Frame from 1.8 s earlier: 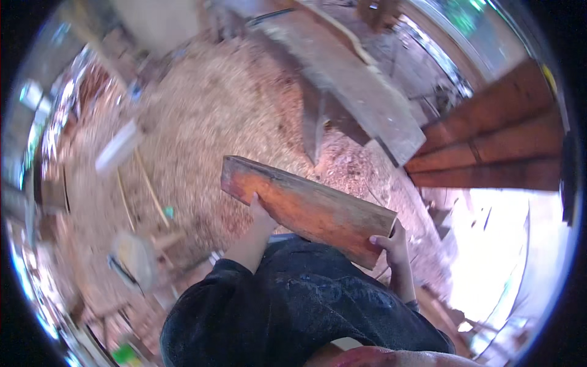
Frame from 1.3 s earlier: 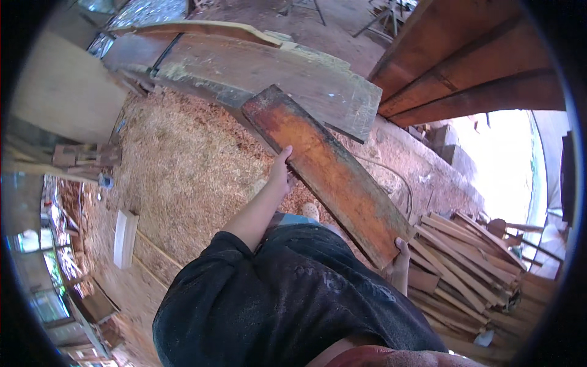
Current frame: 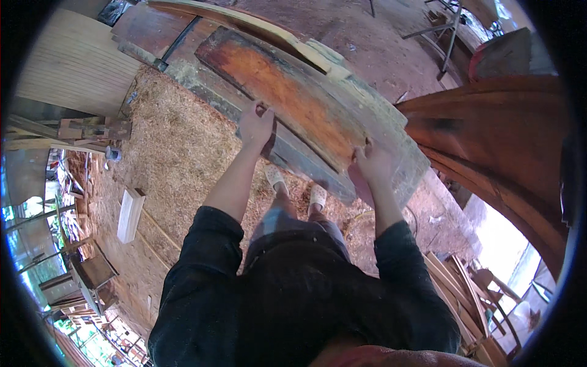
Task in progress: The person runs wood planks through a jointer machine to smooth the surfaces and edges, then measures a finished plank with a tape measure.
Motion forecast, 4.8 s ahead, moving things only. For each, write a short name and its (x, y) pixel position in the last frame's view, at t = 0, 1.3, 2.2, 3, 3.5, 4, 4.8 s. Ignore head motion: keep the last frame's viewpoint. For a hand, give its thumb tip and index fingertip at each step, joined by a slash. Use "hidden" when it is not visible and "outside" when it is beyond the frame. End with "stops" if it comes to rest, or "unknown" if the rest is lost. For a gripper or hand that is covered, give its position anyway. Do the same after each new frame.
weathered orange-brown wood plank: (283, 95) (250, 55) (215, 36) (192, 27) (185, 24) (178, 20) (171, 17)
left hand: (272, 109)/(262, 103) (232, 33)/(220, 29) (202, 19)/(194, 17) (180, 11)/(173, 11) (172, 9)/(164, 9) (165, 7)/(159, 8) (158, 6)/(153, 6)
right hand: (356, 147)/(366, 138) (288, 86)/(292, 66) (242, 54)/(245, 38) (207, 34)/(210, 22) (193, 29)/(196, 18) (183, 24)/(187, 14) (173, 22)/(177, 11)

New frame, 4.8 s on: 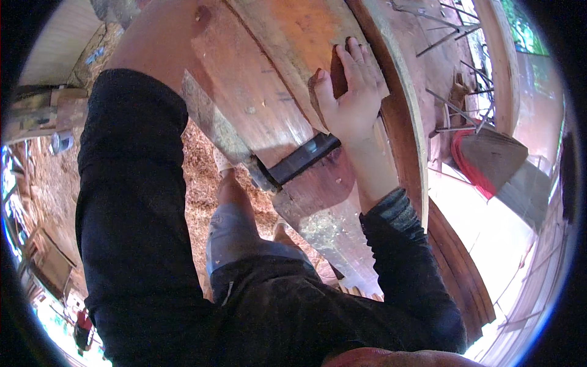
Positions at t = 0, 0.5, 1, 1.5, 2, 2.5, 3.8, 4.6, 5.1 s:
weathered orange-brown wood plank: (298, 20) (292, 0) (200, 0) (172, 4) (117, 118) (132, 165) (367, 285) (374, 263) (372, 239)
left hand: outside outside (182, 116)/(194, 105) (186, 110)/(189, 107) (140, 249)/(112, 237) (153, 260)/(132, 253) (354, 272)/(375, 258) (360, 250)/(378, 238) (355, 247)/(372, 233)
right hand: (322, 72)/(344, 45) (343, 57)/(361, 42) (184, 117)/(205, 86) (188, 191)/(196, 165) (200, 160)/(173, 120) (146, 90)/(117, 87) (367, 297)/(379, 287) (387, 277)/(393, 277) (381, 274)/(374, 275)

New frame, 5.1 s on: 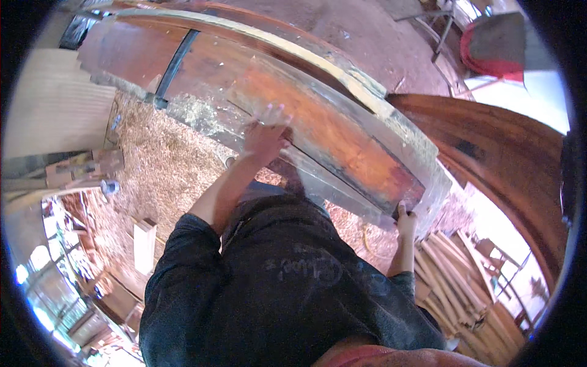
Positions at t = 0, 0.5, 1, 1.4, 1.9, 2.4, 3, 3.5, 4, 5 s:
weathered orange-brown wood plank: (326, 136) (290, 87) (261, 75) (258, 71) (247, 69) (231, 63) (217, 57) (202, 53) (188, 49) (176, 46)
right hand: (402, 198)/(400, 208) (379, 147)/(382, 162) (363, 133)/(367, 152) (357, 129)/(363, 147) (345, 121)/(352, 137) (329, 112)/(336, 129) (311, 104)/(319, 120) (294, 94)/(303, 110) (273, 82)/(287, 99) (231, 63)/(245, 77)

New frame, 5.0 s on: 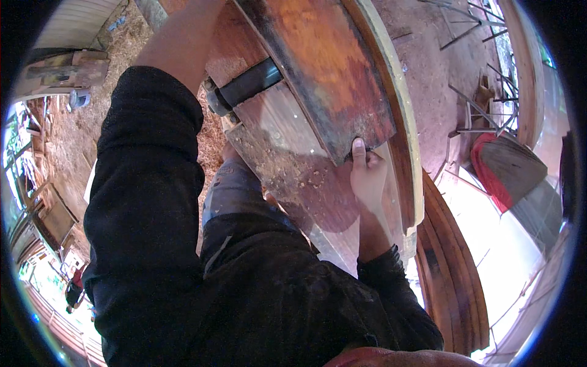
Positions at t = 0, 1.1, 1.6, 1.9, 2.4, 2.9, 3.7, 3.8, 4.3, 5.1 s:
weathered orange-brown wood plank: (303, 32) (294, 8) (294, 1) outside outside outside outside outside outside (203, 116)
right hand: (358, 138)/(358, 166) (333, 77)/(339, 114) (330, 66)/(334, 101) (328, 56)/(333, 91) (284, 19)/(296, 50) outside (156, 70)/(187, 56) (126, 54)/(168, 32) (179, 26)/(217, 4) (260, 253)/(293, 235)

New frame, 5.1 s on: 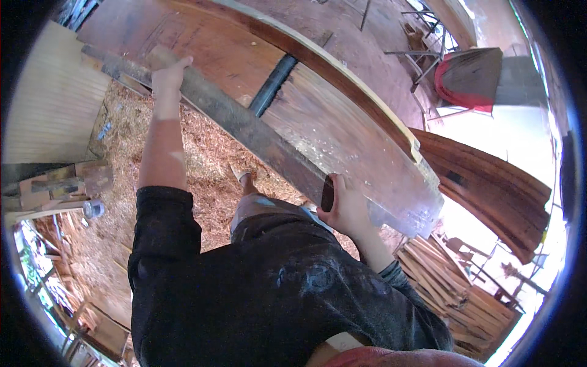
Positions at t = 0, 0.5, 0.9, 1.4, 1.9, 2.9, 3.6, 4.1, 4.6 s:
weathered orange-brown wood plank: (243, 127) (356, 184) (377, 188) (375, 164) (365, 144) (335, 130) (344, 124) (335, 121) (330, 115)
left hand: (189, 55)/(169, 68) (321, 141)/(305, 138) (354, 171)/(345, 174) (332, 143)/(322, 145) (351, 111)/(334, 95) unknown
right hand: (319, 204)/(333, 172) (407, 222)/(413, 206) (402, 235)/(419, 219) (399, 217)/(419, 204) (409, 182)/(406, 184) (408, 170)/(403, 182) (405, 167)/(401, 179) (402, 165)/(401, 177) (399, 162)/(397, 173)

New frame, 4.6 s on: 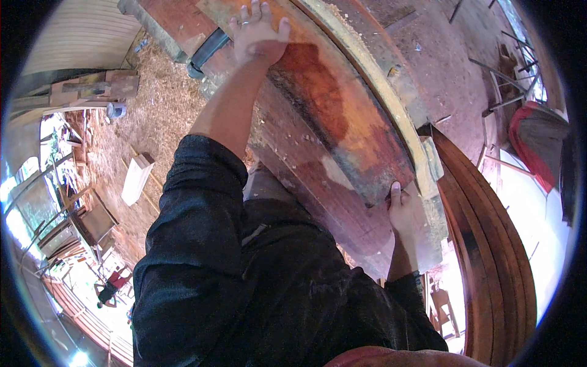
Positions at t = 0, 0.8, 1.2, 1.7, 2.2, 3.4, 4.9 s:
weathered orange-brown wood plank: (305, 73) (314, 68) (318, 64) (316, 70) (302, 53) (282, 48) (267, 23)
left hand: (283, 20)/(261, 3) (293, 14)/outside (294, 19)/(275, 1) (295, 23)/(278, 7) (278, 14)/(261, 1) outside outside
right hand: (397, 181)/(389, 194) (403, 177)/(395, 195) (406, 172)/(398, 180) (400, 169)/(399, 171) (388, 156)/(387, 180) (372, 124)/(372, 152) (335, 71)/(339, 101)

